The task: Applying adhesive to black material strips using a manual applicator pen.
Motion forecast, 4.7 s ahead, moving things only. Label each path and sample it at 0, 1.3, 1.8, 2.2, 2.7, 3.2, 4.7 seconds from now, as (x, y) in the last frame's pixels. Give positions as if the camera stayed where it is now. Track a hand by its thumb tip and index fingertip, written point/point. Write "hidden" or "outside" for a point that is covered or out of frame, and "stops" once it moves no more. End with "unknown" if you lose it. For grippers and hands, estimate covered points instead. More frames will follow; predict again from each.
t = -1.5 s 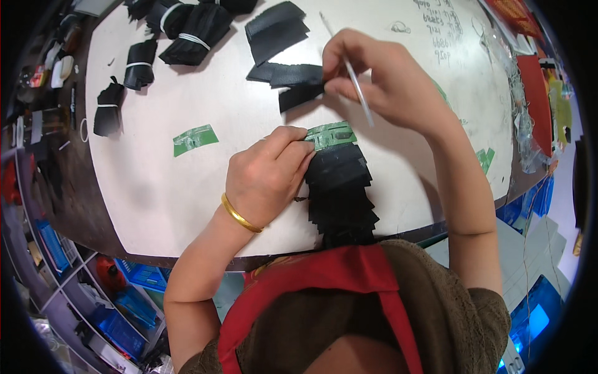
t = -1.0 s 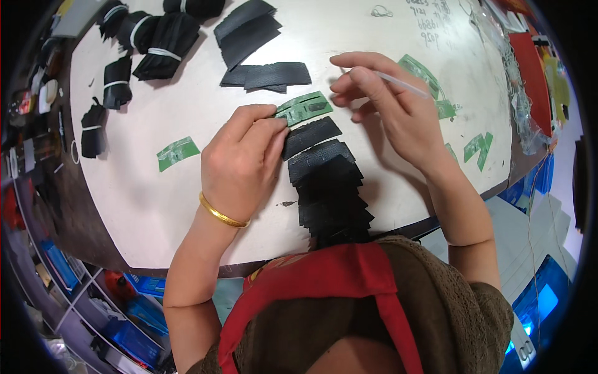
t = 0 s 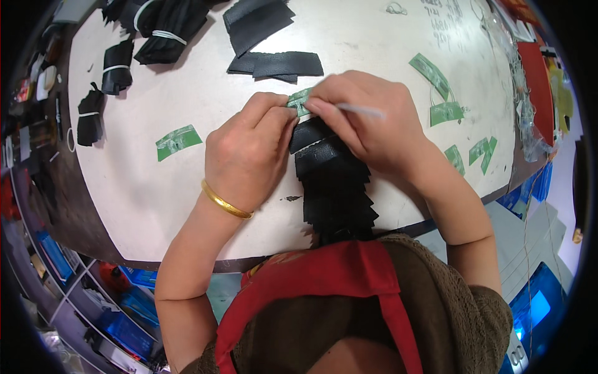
thin translucent applicator pen: (348, 108) (405, 68) (387, 80) (367, 82) (360, 101) (307, 66) (362, 71)
green slotted template: (304, 101) (317, 113) (310, 102) (310, 101) (307, 101) (307, 108) (302, 100)
black material strip: (243, 64) (243, 64) (243, 64) (243, 64) (243, 64) (262, 68) hidden
left hand: (293, 117)/(291, 114) (291, 139)/(295, 131) (281, 122)/(284, 113) (289, 123)/(286, 118) (289, 122)/(286, 120) (288, 127)/(287, 121) (282, 116)/(280, 110)
right hand: (307, 104)/(319, 99) (366, 55)/(338, 48) (356, 69)/(332, 68) (317, 87)/(325, 82) (315, 103)/(324, 98) (289, 73)/(285, 56) (314, 89)/(305, 74)

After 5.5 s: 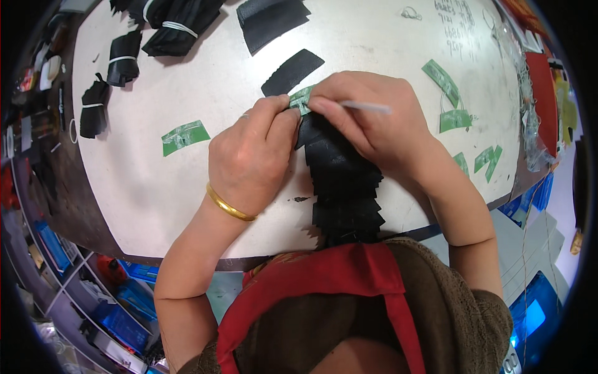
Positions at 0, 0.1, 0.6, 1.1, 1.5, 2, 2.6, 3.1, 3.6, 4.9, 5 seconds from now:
thin translucent applicator pen: (350, 105) (365, 95) (402, 48) (387, 48) (386, 48) (324, 71) (381, 71) (364, 38) (371, 43) (386, 50) (384, 46)
green slotted template: (304, 99) (310, 98) (323, 117) (309, 90) (309, 88) (295, 98) (311, 87) (310, 87) (310, 88) (309, 81) (308, 83)
left hand: (288, 119)/(291, 111) (286, 118)/(291, 110) (289, 131)/(294, 123) (280, 112)/(283, 102) (281, 110)/(282, 100) (284, 109)/(281, 101) (286, 109)/(287, 101) (285, 108)/(285, 104) (289, 107)/(283, 107) (284, 107)/(283, 99) (285, 110)/(286, 102)
right hand: (313, 101)/(321, 95) (322, 103)/(328, 97) (388, 34)/(360, 43) (370, 36)/(345, 52) (370, 36)/(345, 51) (298, 77)/(301, 79) (331, 79)/(334, 79) (334, 35)/(324, 55) (332, 43)/(331, 64) (360, 39)/(338, 43) (361, 38)/(338, 41)

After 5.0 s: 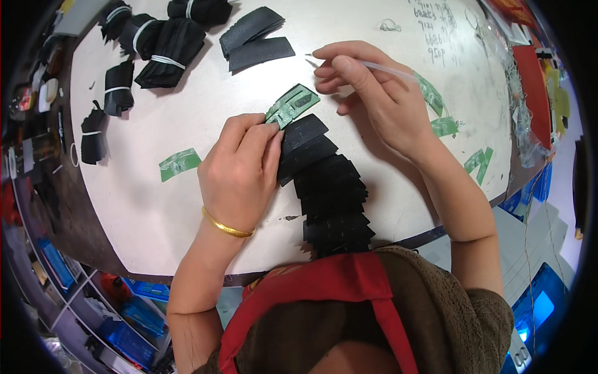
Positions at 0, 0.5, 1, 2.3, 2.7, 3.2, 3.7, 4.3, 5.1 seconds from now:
thin translucent applicator pen: (361, 64) (357, 54) (337, 70) (297, 58) (364, 64) (360, 55) (322, 64) (328, 93) (304, 73)
green slotted template: (292, 106) (294, 102) (287, 105) (311, 119) (293, 102) (288, 98) (288, 98) (285, 98) (302, 118)
black material strip: (262, 53) (262, 53) (262, 53) (258, 61) (301, 140) stops
left hand: (271, 133)/(271, 126) (276, 130)/(275, 125) (279, 129)/(276, 126) (288, 141)/(288, 135) (268, 128)/(269, 116) (268, 122)/(264, 115) (271, 122)/(269, 115) (272, 119)/(267, 120) (279, 139)/(279, 133)
right hand: (336, 59)/(317, 63) (333, 50)/(309, 58) (303, 83)/(293, 91) (290, 63)/(286, 59) (335, 61)/(315, 63) (340, 43)/(312, 58) (285, 73)/(297, 70) (291, 96)/(300, 84) (301, 85)/(292, 72)

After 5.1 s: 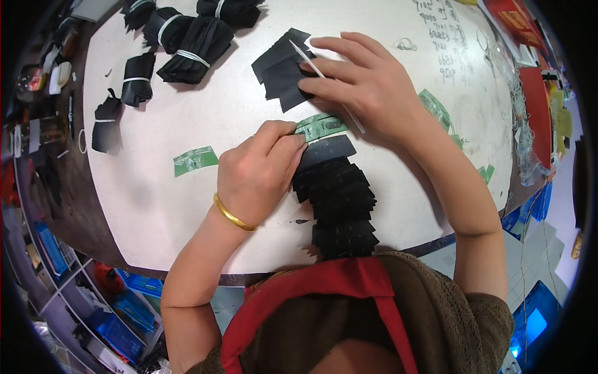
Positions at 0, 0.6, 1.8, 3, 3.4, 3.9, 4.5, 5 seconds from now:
thin translucent applicator pen: (326, 84) (396, 66) (351, 101) (404, 73) (400, 81) (346, 86) (378, 92) (384, 63)
green slotted template: (320, 126) (319, 102) (312, 102) (324, 107) (321, 100) (310, 106) (319, 102) (324, 103)
black material strip: (297, 95) (329, 122) stops
black material strip: (285, 79) (317, 83) stops
left hand: (296, 145)/(297, 139) (295, 122)/(296, 114) (302, 119)/(300, 117) (296, 123)/(297, 115) (289, 116)/(294, 107) (295, 114)/(293, 110) stops
right hand: (322, 95)/(315, 82) (376, 56)/(351, 59) (318, 104)/(324, 98) (384, 60)/(360, 63) (389, 67)/(358, 68) (316, 92)/(312, 93) (332, 99)/(335, 99) (360, 53)/(343, 75)

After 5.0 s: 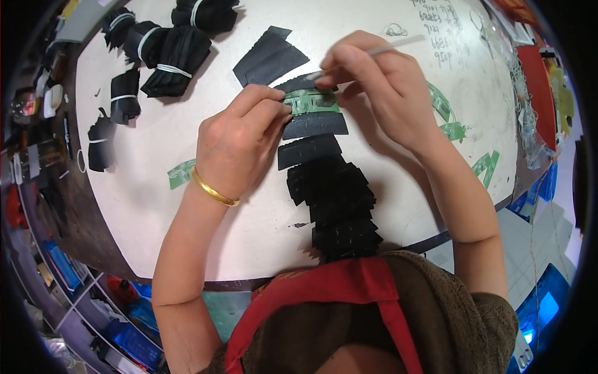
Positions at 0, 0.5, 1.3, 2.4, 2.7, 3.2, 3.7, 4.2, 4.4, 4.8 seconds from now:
thin translucent applicator pen: (369, 53) (379, 48) (345, 61) (354, 35) (367, 52) (365, 46) (337, 55) (353, 62) (348, 77) (280, 45)
green slotted template: (311, 102) (306, 89) (301, 90) (313, 90) (318, 116) (299, 89) (301, 89) (304, 90) (300, 90) (312, 108)
black material strip: (278, 65) (278, 65) (278, 65) (278, 65) (296, 89) hidden hidden hidden hidden hidden
left hand: (286, 116)/(281, 112) (277, 112)/(276, 102) (283, 106)/(283, 98) (289, 110)/(288, 103) (292, 136)/(290, 129) (277, 110)/(273, 103) (279, 112)/(280, 105) (280, 113)/(283, 105) (280, 112)/(279, 106) (283, 128)/(285, 121)
right hand: (341, 46)/(327, 71) (362, 33)/(337, 47) (310, 72)/(311, 75) (316, 36)/(308, 49) (351, 43)/(328, 62) (349, 32)/(326, 48) (304, 59)/(312, 62) (310, 76)/(315, 79) (308, 84)/(316, 80) (271, 49)/(266, 43)

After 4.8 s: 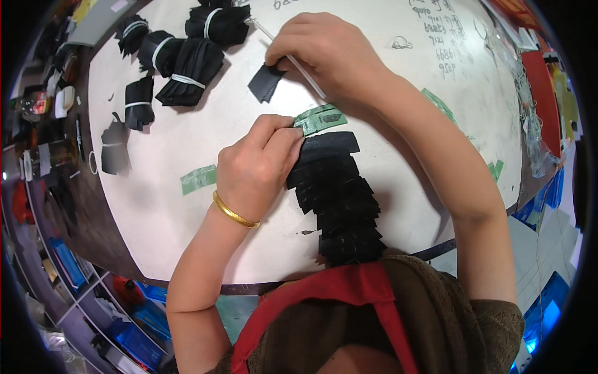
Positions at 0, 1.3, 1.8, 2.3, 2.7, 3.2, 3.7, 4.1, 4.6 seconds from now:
thin translucent applicator pen: (289, 57) (367, 70) (350, 74) (343, 97) (290, 59) (332, 73) (367, 62) (352, 64) (326, 78)
green slotted template: (320, 119) (308, 103) (303, 104) (302, 105) (314, 116) (316, 126) (299, 101) (300, 101) (292, 106)
black material strip: (268, 79) hidden hidden hidden hidden hidden (314, 126) stops
black material strip: hidden (274, 73) (274, 73) (274, 73) (268, 82) (296, 104) hidden hidden hidden
left hand: (292, 138)/(294, 131) (285, 127)/(287, 119) (286, 127)/(287, 119) (285, 127)/(285, 121) (291, 136)/(291, 129) (290, 148)/(293, 139) (274, 123)/(274, 113) (279, 123)/(276, 116) (283, 121)/(278, 118)
right hand: (281, 61)/(276, 55) (336, 74)/(319, 74) (306, 88)/(313, 88) (307, 102)/(315, 94) (281, 59)/(273, 47) (313, 78)/(305, 63) (340, 58)/(323, 54) (317, 65)/(307, 74) (290, 88)/(299, 86)

